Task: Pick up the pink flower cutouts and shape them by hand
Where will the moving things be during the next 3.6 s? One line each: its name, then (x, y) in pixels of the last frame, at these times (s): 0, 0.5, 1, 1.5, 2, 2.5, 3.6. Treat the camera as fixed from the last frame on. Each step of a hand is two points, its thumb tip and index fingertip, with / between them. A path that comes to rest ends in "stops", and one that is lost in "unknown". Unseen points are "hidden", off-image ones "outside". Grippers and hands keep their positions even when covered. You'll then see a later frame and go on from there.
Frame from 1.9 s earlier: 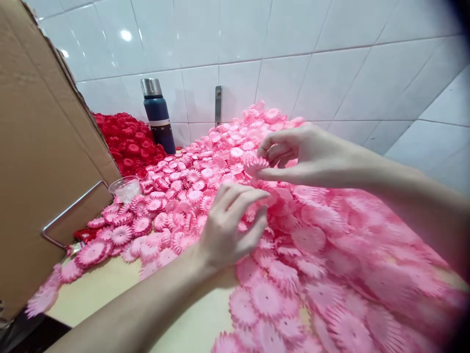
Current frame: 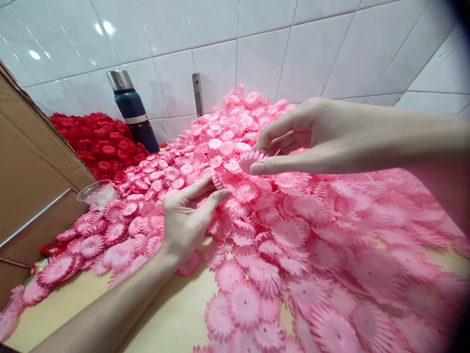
small stack of pink flower cutouts: (218, 181) (217, 184) (207, 174) (205, 173) (201, 171) (189, 163) (198, 169)
left hand: (229, 194)/(228, 178) (228, 189)/(221, 176) (224, 183)/(210, 167) (221, 181)/(207, 167) (216, 179)/(202, 166) (203, 172)/(191, 161) (212, 179)/(200, 164)

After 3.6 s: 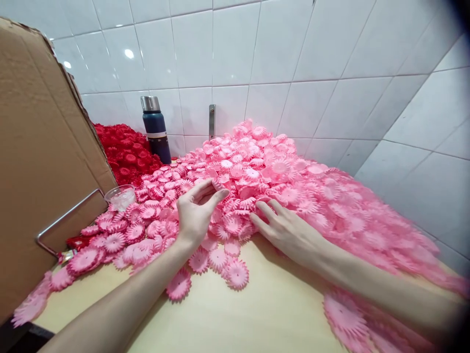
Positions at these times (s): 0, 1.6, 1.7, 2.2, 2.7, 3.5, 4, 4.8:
small stack of pink flower cutouts: (218, 184) (228, 190) (227, 190) (228, 192) (227, 194) (245, 207) (242, 205) (247, 206)
handful of pink flower cutouts: hidden (390, 290) (362, 262) (337, 222) (248, 97) hidden hidden hidden
left hand: (229, 194)/(220, 180) (239, 199)/(229, 184) (238, 199)/(228, 184) (239, 203)/(230, 186) (239, 204)/(231, 189) (256, 219)/(250, 207) (251, 216)/(245, 207) (248, 208)/(245, 199)
right hand: (269, 223)/(256, 217) (364, 296)/(391, 235) (338, 270)/(356, 217) (333, 223)/(327, 213) (237, 122)/(253, 106) (256, 144)/(258, 147) unknown

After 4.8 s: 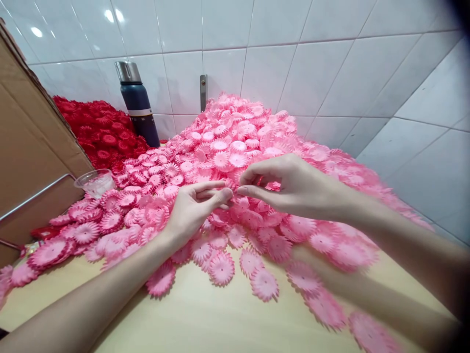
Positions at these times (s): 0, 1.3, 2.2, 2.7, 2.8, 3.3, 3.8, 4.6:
small stack of pink flower cutouts: (233, 192) (254, 227) (234, 194) (238, 198) (237, 198) (238, 197) (232, 197) (244, 192)
left hand: (234, 194)/(231, 184) (261, 245)/(268, 228) (244, 210)/(242, 185) (244, 217)/(246, 187) (244, 217)/(245, 187) (239, 202)/(240, 183) (238, 205)/(242, 187) (242, 194)/(243, 179)
right hand: (242, 194)/(242, 201) (265, 240)/(264, 224) (256, 197)/(257, 188) (249, 204)/(247, 197) (249, 208)/(249, 198) (252, 202)/(256, 191) (252, 200)/(244, 201) (248, 179)/(250, 172)

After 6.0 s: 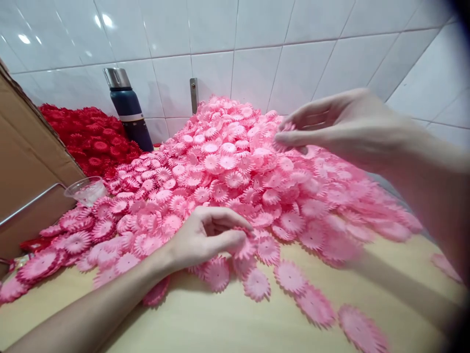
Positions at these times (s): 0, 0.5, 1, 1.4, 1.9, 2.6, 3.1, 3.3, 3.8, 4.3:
small stack of pink flower cutouts: (245, 245) (233, 263) (233, 263) (233, 263) (233, 263) (233, 263) (233, 263) (236, 257) (231, 197) (229, 197)
left hand: (252, 236)/(259, 230) (242, 220)/(231, 212) (228, 199)/(228, 199) (225, 200)/(220, 194) (226, 203)/(219, 189) (217, 189)/(214, 192) (214, 188)/(211, 178) (215, 189)/(211, 179) (232, 208)/(232, 185) (231, 212)/(230, 186)
right hand: (280, 139)/(282, 137) (233, 209)/(246, 197) (223, 218)/(248, 204) (235, 190)/(243, 180) (233, 192)/(256, 176) (233, 169)/(253, 165) (247, 256)/(254, 260) (244, 238)/(244, 246) (236, 196)/(233, 191) (238, 201)/(239, 190)

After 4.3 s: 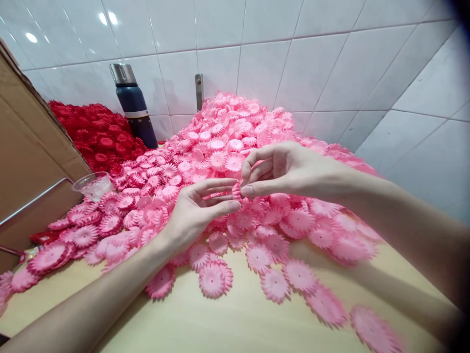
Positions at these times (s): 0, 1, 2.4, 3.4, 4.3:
small stack of pink flower cutouts: (238, 191) (240, 192) (236, 189) (233, 187) (227, 197)
left hand: (239, 207)/(238, 182) (241, 213)/(240, 184) (239, 207)/(234, 184) (241, 203)/(233, 185) (227, 199)/(232, 191)
right hand: (246, 196)/(247, 185) (248, 198)/(249, 188) (243, 195)/(244, 190) (239, 197)/(244, 190) (237, 188)/(234, 184)

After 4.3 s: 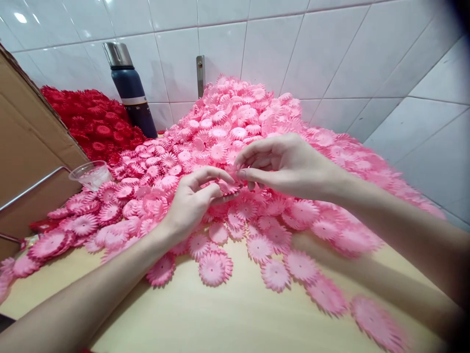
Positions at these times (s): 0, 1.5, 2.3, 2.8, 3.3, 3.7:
small stack of pink flower cutouts: (228, 186) (224, 181) (231, 184) (241, 186) (239, 214) hidden
left hand: (228, 189)/(233, 181) (244, 197)/(225, 170) (244, 199)/(231, 176) (252, 203)/(242, 170) (262, 227)/(257, 208) (250, 206)/(238, 181)
right hand: (239, 177)/(235, 174) (227, 193)/(232, 179) (237, 178)/(239, 170) (244, 169)/(237, 166) (271, 133)/(263, 135) (262, 155)/(258, 143)

